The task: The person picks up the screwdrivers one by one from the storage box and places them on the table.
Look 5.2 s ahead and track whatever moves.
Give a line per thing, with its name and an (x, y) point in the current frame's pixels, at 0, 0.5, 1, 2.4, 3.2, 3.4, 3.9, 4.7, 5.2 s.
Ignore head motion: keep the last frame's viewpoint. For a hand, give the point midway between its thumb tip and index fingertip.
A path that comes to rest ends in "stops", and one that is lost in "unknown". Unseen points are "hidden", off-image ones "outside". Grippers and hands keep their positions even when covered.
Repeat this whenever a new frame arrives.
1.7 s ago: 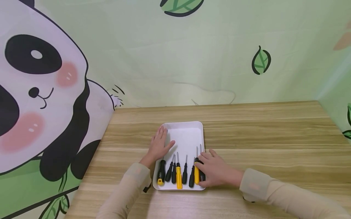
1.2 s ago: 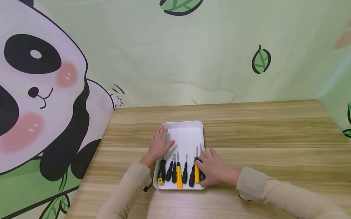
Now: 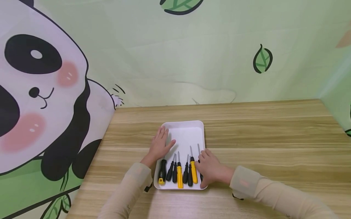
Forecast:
black-handled screwdriver: (200, 164) (199, 163) (198, 161) (200, 153) (208, 145) (210, 143) (216, 141) (220, 140) (220, 139)
right hand: (195, 170) (196, 171) (197, 169) (194, 159) (200, 151) (202, 149) (207, 147) (212, 146) (211, 144)

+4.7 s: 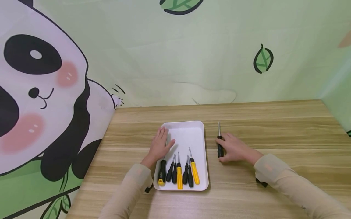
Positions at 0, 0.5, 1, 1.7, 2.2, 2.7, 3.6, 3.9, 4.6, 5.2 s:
right hand: (212, 146) (211, 145) (211, 144) (211, 144) (210, 145) (210, 144) (207, 143) (205, 144) (197, 150) (192, 158)

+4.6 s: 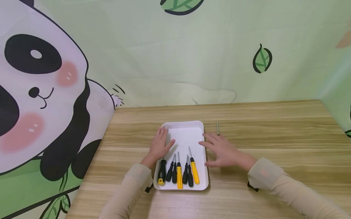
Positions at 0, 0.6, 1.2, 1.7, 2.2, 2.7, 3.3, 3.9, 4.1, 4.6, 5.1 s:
yellow-handled screwdriver with black collar: (193, 165) (193, 165) (193, 165) (193, 165) (194, 165) (194, 165) (195, 164) (194, 163) (194, 163) (194, 161) (195, 158)
right hand: (198, 150) (192, 157) (188, 163) (188, 165) (188, 168) (189, 169) (189, 168) (189, 167) (188, 167) (188, 165) (189, 162)

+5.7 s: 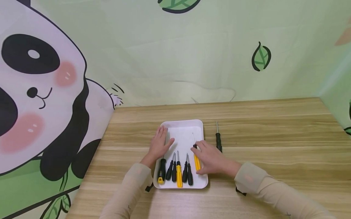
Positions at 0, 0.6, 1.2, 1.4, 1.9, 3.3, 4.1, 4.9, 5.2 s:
yellow-handled screwdriver with black collar: (196, 151) (199, 146) (205, 141) (206, 140) (212, 139) (224, 136) stops
right hand: (190, 156) (193, 151) (197, 146) (199, 145) (204, 144) (215, 140) stops

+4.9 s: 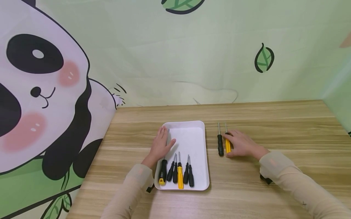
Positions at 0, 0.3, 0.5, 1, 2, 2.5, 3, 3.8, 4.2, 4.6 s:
right hand: (218, 142) (218, 142) (218, 142) (218, 142) (212, 142) (207, 144) (201, 147) (194, 157) (191, 162) (190, 165)

